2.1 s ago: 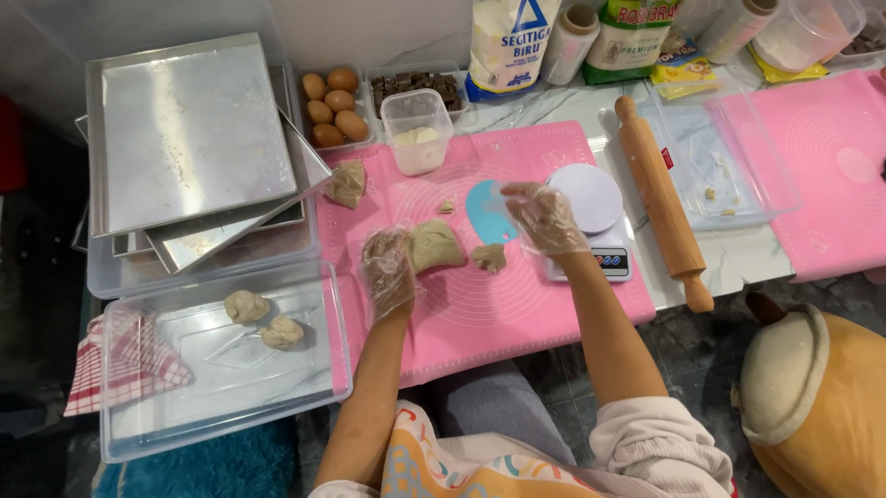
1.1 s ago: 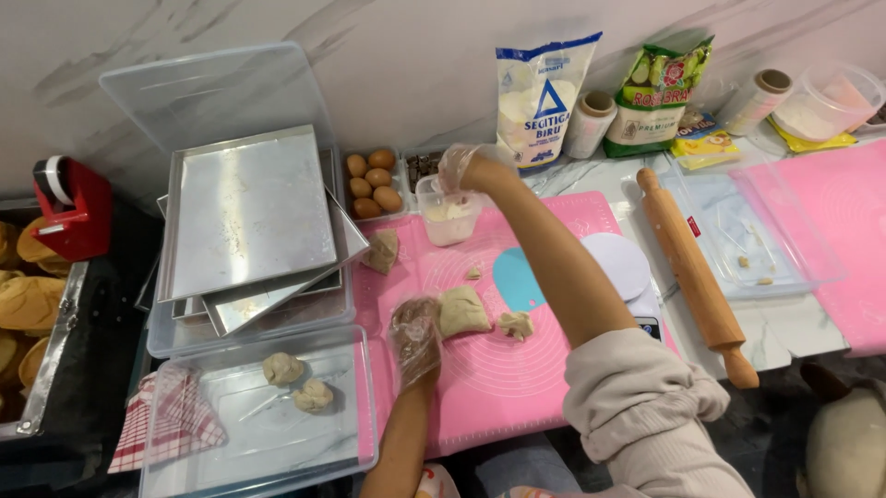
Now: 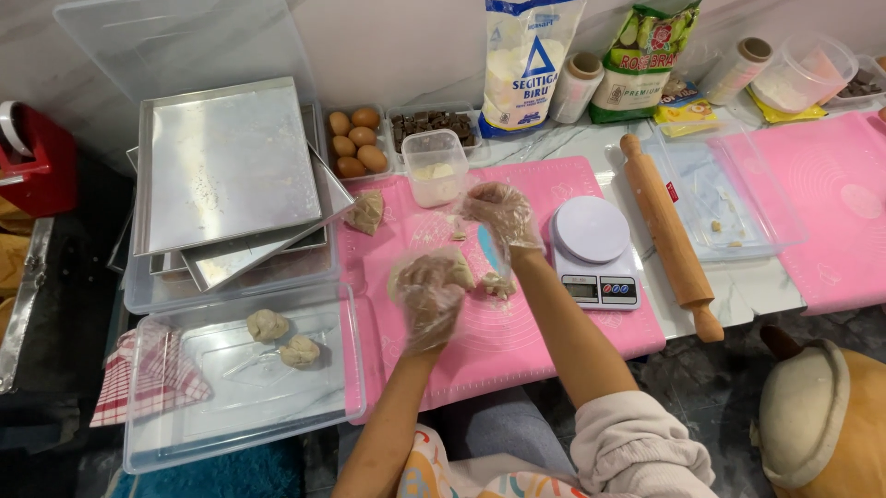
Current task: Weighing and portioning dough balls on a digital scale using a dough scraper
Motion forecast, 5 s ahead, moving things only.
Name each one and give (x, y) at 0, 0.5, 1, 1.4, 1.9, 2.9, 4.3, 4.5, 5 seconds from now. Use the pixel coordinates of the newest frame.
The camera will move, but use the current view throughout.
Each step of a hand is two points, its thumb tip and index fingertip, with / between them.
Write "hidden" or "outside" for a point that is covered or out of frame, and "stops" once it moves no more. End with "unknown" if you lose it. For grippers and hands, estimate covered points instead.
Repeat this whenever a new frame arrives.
small dough ball: (496, 286) (494, 285) (492, 284) (490, 284) (500, 276) (511, 243) (512, 251) (510, 252) (489, 256)
left hand: (461, 284)/(449, 272) (497, 302)/(487, 305) (448, 304)/(444, 290) (450, 310)/(444, 296) (446, 311)/(443, 301) (444, 309)/(441, 303) (442, 305)/(449, 300) (442, 305)/(448, 299) (441, 284)/(450, 274)
right hand: (468, 201)/(471, 191) (463, 223)/(461, 204) (510, 298)/(493, 274) (490, 295)/(483, 289) (492, 282)/(491, 264) (508, 240)/(516, 228) (502, 229)/(510, 239) (508, 225)/(505, 244) (494, 246)/(478, 237)

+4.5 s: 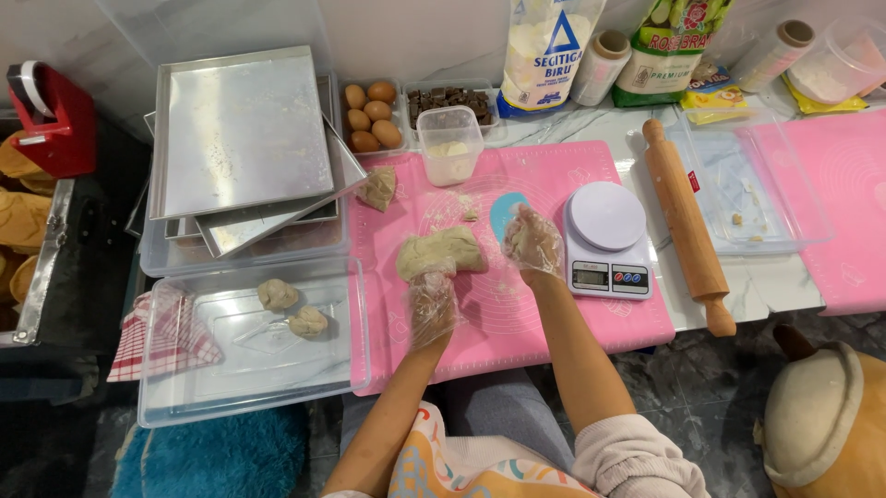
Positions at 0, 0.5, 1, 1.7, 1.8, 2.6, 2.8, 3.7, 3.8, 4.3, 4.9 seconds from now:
blue plastic dough scraper: (508, 216) (508, 216) (508, 216) (512, 225) (511, 224) (503, 214) (507, 204) (468, 223) (465, 223) (464, 228) (452, 219)
small dough ball: (521, 234) (499, 236) (437, 255) (342, 285) stops
left hand: (449, 283)/(456, 277) (449, 261)/(459, 252) (422, 283)/(415, 270) (463, 264)/(456, 255) (491, 273)/(488, 252) (501, 267)/(501, 251) (496, 272)/(498, 244) (443, 251)/(434, 231) stops
right hand: (520, 206)/(516, 225) (505, 225)/(489, 215) (519, 215)/(518, 194) (513, 210)/(532, 220) (513, 211)/(530, 225) (507, 205)/(525, 205) (509, 214)/(517, 208) (455, 224)/(476, 210) (455, 215)/(469, 211) (461, 209)/(471, 214) (453, 239)/(460, 219)

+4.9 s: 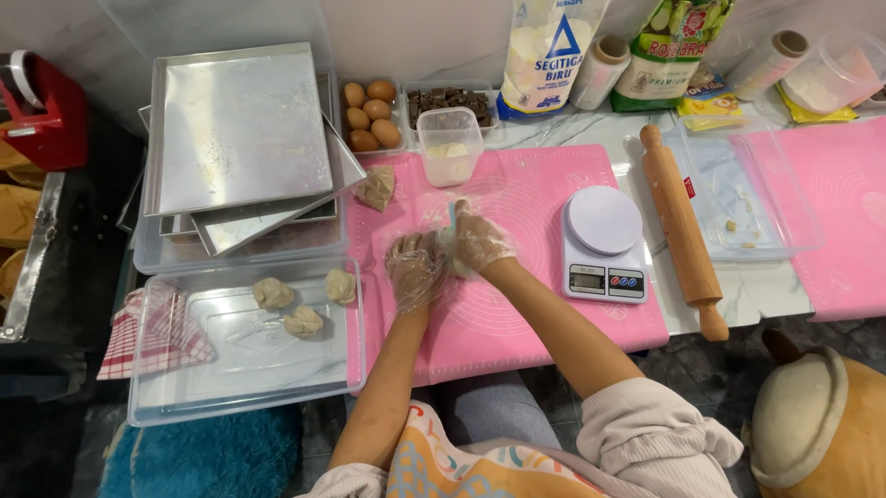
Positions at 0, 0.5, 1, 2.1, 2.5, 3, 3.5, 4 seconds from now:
blue plastic dough scraper: (453, 221) (456, 218) (451, 220) (457, 213) (494, 201) (517, 213) stops
right hand: (452, 240)/(460, 220) (455, 228)/(462, 209) (448, 232)/(455, 217) (457, 211)/(461, 193) (486, 197)/(508, 173) (479, 271)/(463, 210) (476, 272)/(467, 246) (484, 258)/(478, 228)

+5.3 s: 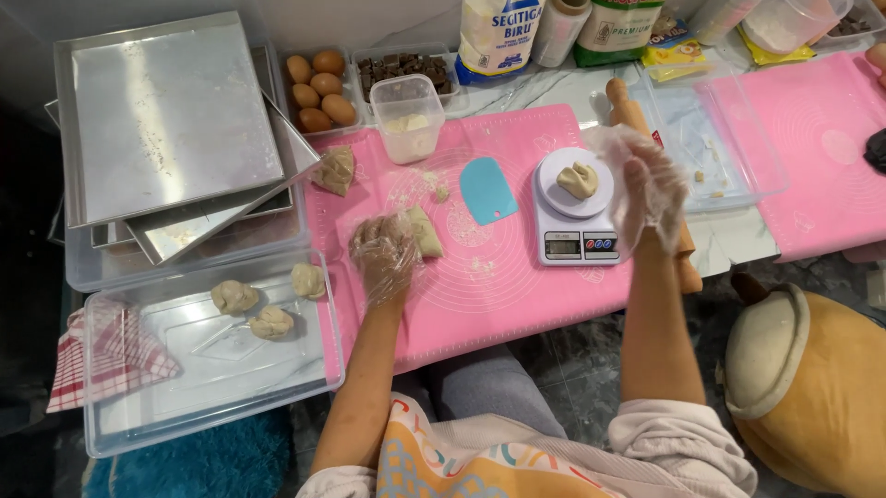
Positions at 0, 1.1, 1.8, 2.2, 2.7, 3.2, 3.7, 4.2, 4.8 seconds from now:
blue plastic dough scraper: (487, 191) (487, 191) (487, 191) (485, 188) (482, 184) (491, 203) (456, 229) (453, 230) (481, 189)
cut dough portion: (577, 180) (576, 180) (471, 248) (471, 250) stops
left hand: (410, 239)/(393, 219) (457, 282)/(452, 269) (460, 281)/(447, 272) (487, 228)/(476, 221) (477, 228)/(475, 211) (442, 255)/(437, 231) (447, 280)/(447, 260) (456, 272)/(454, 250) (464, 274)/(460, 263)
right hand: (602, 147)/(596, 139) (593, 158)/(610, 139) (467, 253)/(469, 225) (498, 177)/(501, 179) (509, 181)/(502, 173) (485, 196)/(490, 184) (463, 231)/(459, 217) (466, 237)/(463, 223) (485, 185)/(496, 145)

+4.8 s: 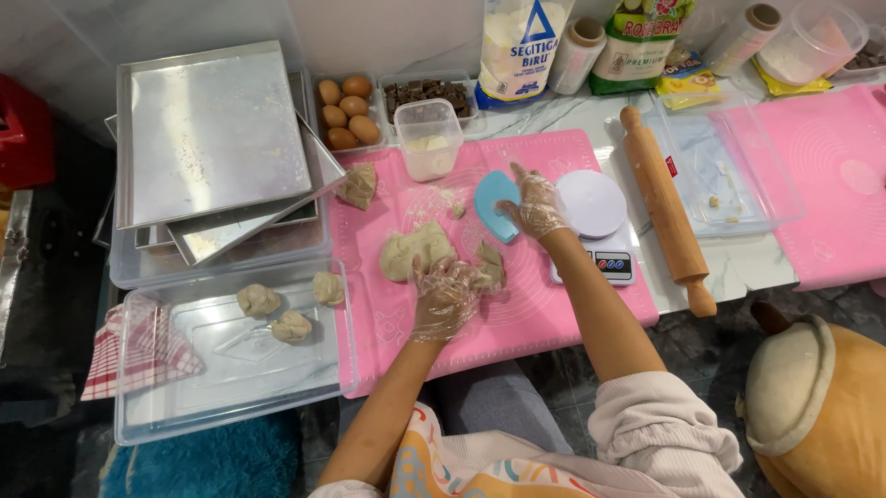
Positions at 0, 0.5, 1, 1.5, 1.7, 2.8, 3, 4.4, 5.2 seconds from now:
blue plastic dough scraper: (497, 206) (501, 209) (501, 209) (501, 209) (501, 209) (501, 209) (501, 209) (495, 208) (464, 252)
cut dough portion: (485, 271) (489, 270) (511, 262) (521, 263) (571, 226) (600, 199) stops
small dough scrap: (490, 253) (490, 253) (487, 263) (485, 270) (480, 274) (477, 267) stops
left hand: (478, 288)/(474, 277) (495, 278)/(489, 276) (463, 267)/(464, 256) (493, 290)/(478, 281) (484, 286)/(473, 283) (444, 301)/(443, 288) (445, 303)/(446, 293) (451, 299)/(446, 308) (452, 303)/(447, 305)
right hand: (501, 203)/(513, 166) (493, 271)/(487, 252) (515, 258)/(490, 248) (507, 262)/(499, 254) (548, 220)/(544, 215) (588, 190)/(597, 180) (600, 168)/(606, 153) (490, 213)/(508, 183) (477, 265)/(475, 243)

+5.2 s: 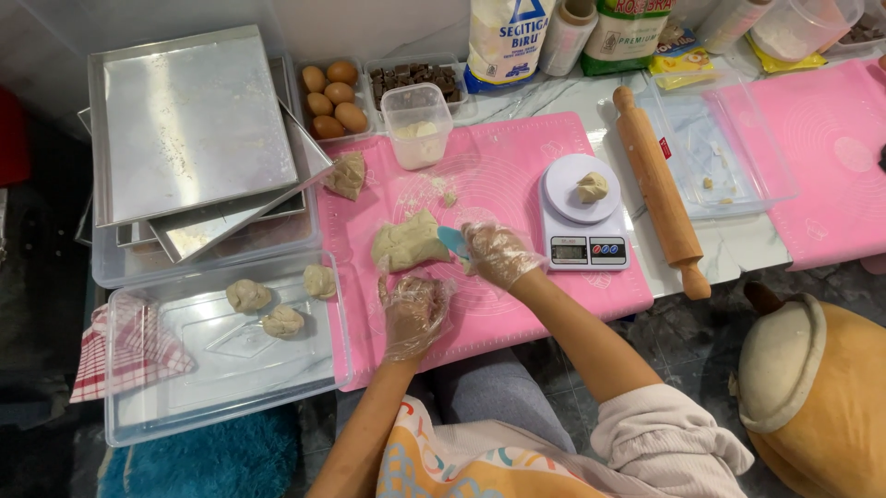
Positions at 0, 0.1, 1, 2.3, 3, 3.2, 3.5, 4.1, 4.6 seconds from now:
blue plastic dough scraper: (455, 243) (451, 243) (424, 276) (426, 280) (424, 284) (422, 284) (414, 277) (406, 266) (406, 266)
small dough scrap: (469, 259) (469, 259) (469, 259) (460, 274) (447, 272) stops
left hand: (445, 296)/(440, 298) (446, 297)/(440, 299) (409, 302)/(401, 290) (423, 307)/(412, 308) (420, 308)/(412, 310) (419, 307)/(410, 310) (412, 305)/(402, 308) (406, 289)/(365, 266) (409, 291)/(375, 266)
right hand: (470, 256)/(467, 233) (464, 263)/(463, 238) (482, 244)/(483, 238) (468, 282)/(454, 269) (585, 211)/(597, 214) (593, 199)/(596, 200) (599, 197)/(586, 194) (549, 277)/(557, 267) (564, 219)/(568, 217)

